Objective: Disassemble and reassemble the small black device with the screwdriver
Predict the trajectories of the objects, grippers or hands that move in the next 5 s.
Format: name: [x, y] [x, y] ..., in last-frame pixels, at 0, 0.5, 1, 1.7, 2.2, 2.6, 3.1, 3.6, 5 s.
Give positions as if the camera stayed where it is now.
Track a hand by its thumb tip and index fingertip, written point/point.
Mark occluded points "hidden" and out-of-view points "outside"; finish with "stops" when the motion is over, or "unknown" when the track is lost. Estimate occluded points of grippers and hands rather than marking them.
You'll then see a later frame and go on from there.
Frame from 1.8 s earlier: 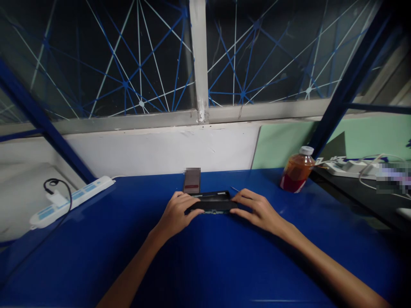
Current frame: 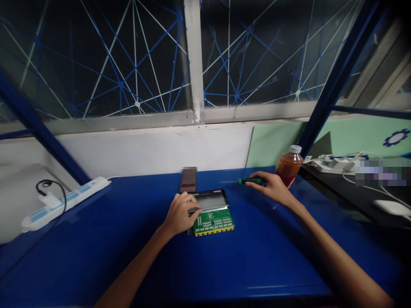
green and black screwdriver: [250, 181] [229, 178] [230, 185] stops
left hand: [200, 209]/[200, 211] [214, 206]/[217, 200] [225, 205]/[230, 206] stops
right hand: [247, 183]/[249, 180] [224, 179]/[230, 182] [224, 187]/[231, 188] [220, 192]/[224, 189] [220, 194]/[220, 187] [219, 195]/[220, 187] [222, 195]/[222, 190] [221, 195]/[225, 196] [221, 195]/[224, 195]

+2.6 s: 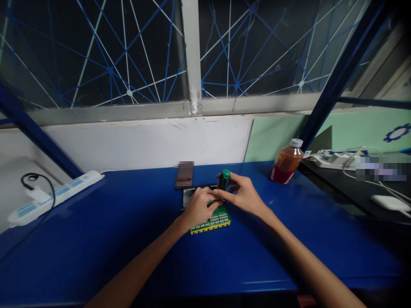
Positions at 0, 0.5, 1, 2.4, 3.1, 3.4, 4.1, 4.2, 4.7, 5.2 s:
green and black screwdriver: [224, 181] [224, 180] [223, 179] [223, 180] [224, 180] [226, 179] [235, 175] [242, 169] [261, 161] [228, 172]
left hand: [221, 201]/[223, 203] [221, 201]/[226, 203] [219, 199]/[225, 201] [221, 201]/[224, 200] [221, 203]/[224, 202] [221, 202]/[225, 202] [219, 204]/[222, 205] [218, 201]/[223, 200] [233, 192]/[240, 190] [205, 203]/[209, 200]
right hand: [216, 190]/[216, 181] [218, 189]/[218, 185] [217, 190]/[221, 191] [217, 190]/[220, 189] [218, 190]/[219, 188] [219, 189]/[222, 191] [224, 182]/[225, 181] [231, 176]/[232, 178] [252, 162]/[256, 169] [217, 181]/[223, 182]

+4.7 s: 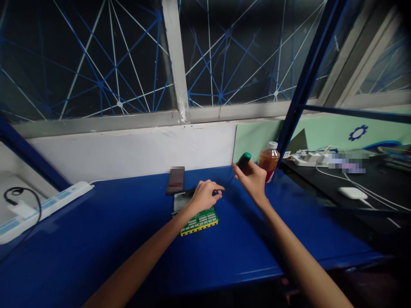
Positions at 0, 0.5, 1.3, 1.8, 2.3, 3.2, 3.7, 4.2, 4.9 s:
green and black screwdriver: [242, 163] [212, 175] [198, 190] [197, 191] [195, 194] [195, 196] [196, 196] [197, 193] [194, 195]
left hand: [220, 193]/[226, 191] [194, 205]/[198, 202] [188, 218]/[192, 213] [188, 218]/[191, 214] [189, 219]/[191, 214] [199, 218]/[199, 221] [200, 218]/[201, 222] [200, 217]/[200, 218] [200, 218]/[200, 218]
right hand: [234, 165]/[239, 171] [202, 183]/[208, 184] [190, 200]/[198, 202] [190, 201]/[198, 202] [189, 206]/[195, 207] [191, 212]/[196, 206] [191, 213]/[193, 207] [185, 199]/[197, 192] [186, 199]/[191, 195]

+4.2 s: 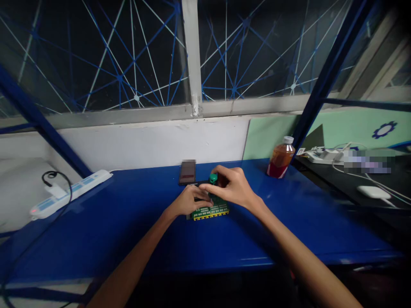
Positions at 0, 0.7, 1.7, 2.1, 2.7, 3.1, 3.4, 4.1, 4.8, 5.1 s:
right hand: [203, 186]/[212, 181] [204, 187]/[207, 183] [202, 185]/[201, 177] [199, 189]/[199, 181] [198, 190]/[200, 188] [200, 187]/[204, 189] [198, 188]/[201, 187] stops

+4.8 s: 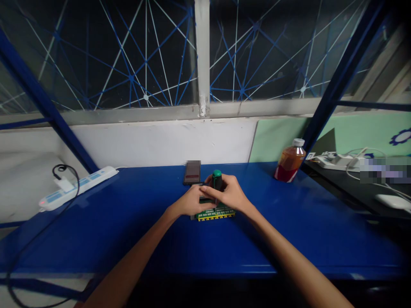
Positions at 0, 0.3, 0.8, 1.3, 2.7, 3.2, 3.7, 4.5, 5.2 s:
left hand: [215, 205]/[216, 206] [216, 205]/[217, 203] [217, 204]/[219, 205] [218, 204]/[220, 204] [212, 226]/[219, 191] [209, 223]/[215, 200] [215, 204]/[217, 202] stops

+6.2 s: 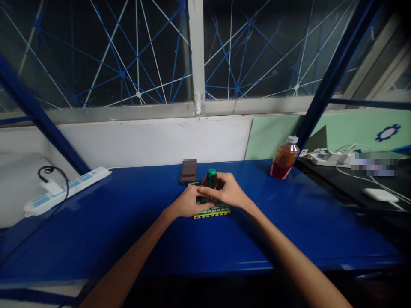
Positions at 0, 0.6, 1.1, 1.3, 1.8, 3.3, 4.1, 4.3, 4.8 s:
green and black screwdriver: [211, 180] [213, 179] [213, 178] [211, 178] [217, 172] [226, 160] [200, 171] [200, 172] [197, 173]
left hand: [214, 205]/[217, 201] [213, 202]/[216, 202] [215, 203]/[217, 204] [216, 202]/[215, 205] [214, 206]/[214, 205] [202, 186]/[205, 182] [197, 196]/[201, 197] stops
right hand: [201, 189]/[204, 188] [203, 187]/[205, 187] [203, 187]/[206, 188] [203, 186]/[207, 189] [207, 178]/[211, 181] [216, 160]/[221, 169] [191, 176]/[198, 181] [191, 177]/[197, 181] [190, 180]/[200, 184]

